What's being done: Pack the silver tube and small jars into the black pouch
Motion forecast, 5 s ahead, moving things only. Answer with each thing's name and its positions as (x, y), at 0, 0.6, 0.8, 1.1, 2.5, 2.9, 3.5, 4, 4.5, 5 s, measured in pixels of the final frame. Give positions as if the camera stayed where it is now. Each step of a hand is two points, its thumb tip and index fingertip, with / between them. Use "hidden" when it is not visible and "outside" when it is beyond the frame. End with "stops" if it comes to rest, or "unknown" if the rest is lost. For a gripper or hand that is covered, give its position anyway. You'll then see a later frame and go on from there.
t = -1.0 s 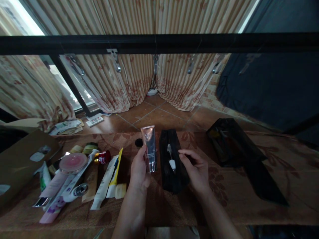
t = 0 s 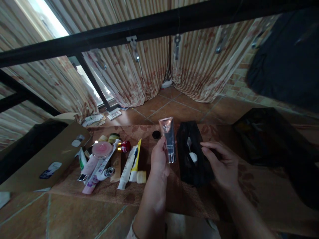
left hand: (164, 136)/(171, 138) (165, 135)/(172, 139) (166, 135)/(171, 139) (165, 136)/(171, 138) (168, 135)/(170, 137) (175, 139)/(171, 137) (175, 138)/(170, 140) (178, 140)/(170, 142) (180, 140)/(172, 144) (182, 141)/(172, 145)

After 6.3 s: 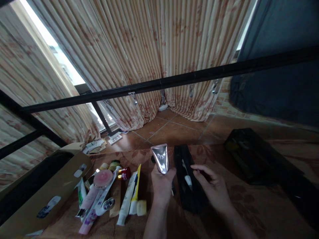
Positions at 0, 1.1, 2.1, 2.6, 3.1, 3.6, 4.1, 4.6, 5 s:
left hand: (175, 168)/(169, 170) (171, 161)/(168, 166) (160, 162)/(164, 163) (160, 163)/(165, 163) (163, 165)/(168, 164) (159, 162)/(164, 160) (163, 165)/(166, 162) (163, 162)/(166, 162) (159, 162)/(162, 160)

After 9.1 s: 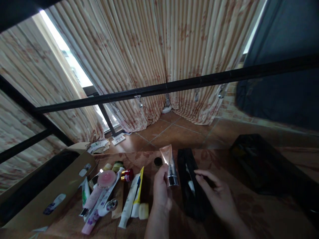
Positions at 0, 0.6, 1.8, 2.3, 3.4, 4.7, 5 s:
silver cosmetic tube: (169, 165) (169, 168) (175, 169) (175, 170) (171, 168) (170, 170) (169, 173)
left hand: (167, 165)/(169, 170) (167, 167)/(169, 170) (179, 167)/(178, 169) (177, 166)/(176, 170) (170, 163)/(171, 169) (169, 163)/(172, 167) (165, 162)/(173, 164)

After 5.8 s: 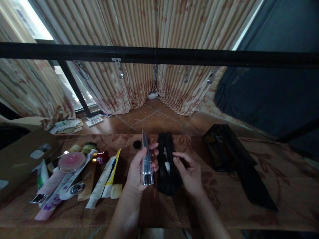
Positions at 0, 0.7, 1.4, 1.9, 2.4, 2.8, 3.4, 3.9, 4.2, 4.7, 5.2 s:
left hand: (148, 149)/(157, 145) (144, 145)/(159, 149) (138, 143)/(152, 149) (138, 144)/(153, 150) (139, 144)/(153, 149) (140, 144)/(154, 150) (140, 144)/(154, 150) (140, 144)/(154, 150) (141, 144)/(154, 151) (142, 144)/(154, 152) (144, 146)/(148, 149)

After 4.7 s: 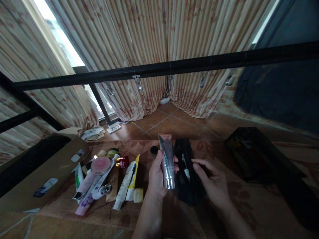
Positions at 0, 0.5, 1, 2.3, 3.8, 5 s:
silver cosmetic tube: (167, 161) (166, 162) (167, 163) (163, 165) stops
left hand: (161, 150)/(174, 158) (164, 152)/(168, 155) (167, 152)/(166, 159) (167, 156)/(164, 158) stops

